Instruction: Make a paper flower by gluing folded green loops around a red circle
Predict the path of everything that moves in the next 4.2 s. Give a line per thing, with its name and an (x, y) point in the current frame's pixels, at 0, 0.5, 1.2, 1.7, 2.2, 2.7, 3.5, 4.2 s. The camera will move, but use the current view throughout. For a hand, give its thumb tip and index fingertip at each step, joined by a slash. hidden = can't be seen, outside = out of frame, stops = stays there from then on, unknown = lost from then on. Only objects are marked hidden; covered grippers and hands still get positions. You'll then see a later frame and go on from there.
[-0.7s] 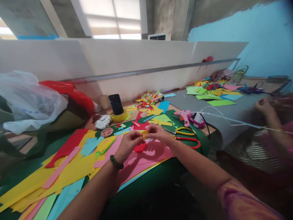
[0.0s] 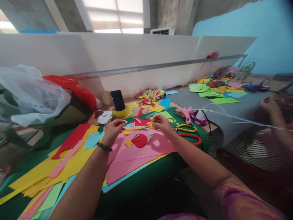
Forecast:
yellow paper loop: (152, 126) (149, 131) (136, 131) stops
yellow paper loop: (128, 143) (128, 143) (126, 143) (127, 133) stops
yellow paper strip loop: hidden hidden hidden hidden hidden (109, 138) (111, 139) (149, 138)
left hand: (128, 124)/(126, 123) (125, 131)/(124, 131) (127, 145)/(124, 145) (116, 128)/(111, 131) (112, 138)/(108, 137) (112, 134)/(109, 133) (118, 131)/(116, 127) (155, 137)/(147, 143)
right hand: (152, 124)/(154, 119) (151, 130)/(150, 124) (137, 125)/(135, 123) (138, 122)/(136, 121) (136, 124)/(134, 122) (130, 127)/(131, 128) (129, 125)/(130, 127) (178, 115)/(182, 117)

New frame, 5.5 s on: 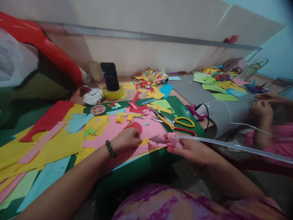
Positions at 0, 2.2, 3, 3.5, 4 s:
pink hot glue gun: (168, 140) (182, 103) stops
yellow paper strip loop: (144, 142) (137, 121) stops
left hand: (139, 142)/(137, 144) (140, 122)/(134, 123) stops
right hand: (166, 148)/(168, 148) (176, 107)/(180, 106) (182, 106)/(184, 110) (181, 109)/(182, 108) (185, 111)/(187, 112)

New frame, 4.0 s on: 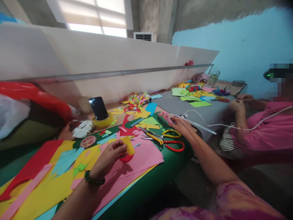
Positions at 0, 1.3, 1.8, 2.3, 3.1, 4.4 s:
yellow paper strip loop: (128, 145) (135, 148) (136, 149) (135, 150) (141, 149) hidden
left hand: (131, 145)/(127, 146) (136, 150)/(134, 152) (135, 151)/(135, 154) (136, 152)/(136, 156) (106, 141)/(106, 144) (93, 151)/(88, 156)
right hand: (171, 124)/(173, 125) (134, 148)/(141, 148) (134, 149)/(141, 149) (134, 149)/(137, 142) (139, 147)/(138, 141) (131, 150)/(127, 146)

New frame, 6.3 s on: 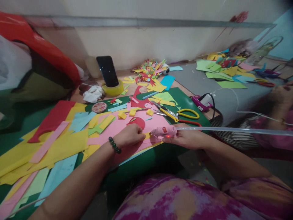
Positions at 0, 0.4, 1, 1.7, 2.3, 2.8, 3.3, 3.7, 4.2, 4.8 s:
pink hot glue gun: (166, 132) (164, 130) (166, 134) (167, 130) (181, 106) (188, 95) stops
yellow paper strip loop: (146, 136) (147, 136) (147, 136) (147, 136) (147, 132) (138, 117) (139, 117) (140, 116) (147, 114) (148, 115)
left hand: (143, 138)/(139, 144) (143, 137)/(139, 143) (143, 137)/(139, 145) (143, 137)/(139, 145) (150, 134)/(139, 138) (142, 116)/(141, 119) (143, 116)/(140, 116) (142, 114)/(139, 117) (148, 119)/(146, 121) (149, 120)/(147, 127)
right hand: (162, 141)/(163, 142) (160, 137)/(164, 138) (163, 143)/(166, 144) (163, 138)/(170, 141) unknown

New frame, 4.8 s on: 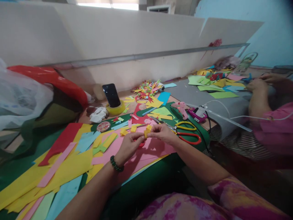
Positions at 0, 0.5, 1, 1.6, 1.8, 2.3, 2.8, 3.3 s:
yellow paper strip loop: (147, 131) (148, 131) (148, 133) (157, 127) (147, 133) (148, 131) stops
left hand: (148, 136)/(147, 142) (148, 136)/(148, 144) (149, 138)/(147, 146) (125, 125)/(125, 127) (112, 134)/(108, 137) (112, 143)/(109, 139) (108, 140)/(104, 143) unknown
right hand: (145, 136)/(153, 135) (145, 135)/(153, 135) (147, 135)/(148, 127) (154, 125)/(157, 118) (145, 131)/(143, 125) (144, 125)/(142, 123) (147, 136)/(144, 136) (131, 134)/(135, 135)

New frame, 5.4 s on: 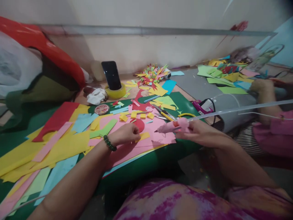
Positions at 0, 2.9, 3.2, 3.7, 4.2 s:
pink hot glue gun: (174, 126) (187, 100) (187, 100) (191, 100) (191, 100)
yellow paper strip: (143, 136) (138, 114) (140, 114) (146, 118) (147, 118)
left hand: (138, 138)/(136, 141) (141, 120)/(134, 121) (142, 119)/(136, 120) (149, 124)/(142, 127) (148, 121)/(146, 124)
right hand: (174, 134)/(185, 135) (182, 102)/(185, 102) (185, 106)/(189, 105) (152, 126)/(145, 125) (148, 121)/(152, 124)

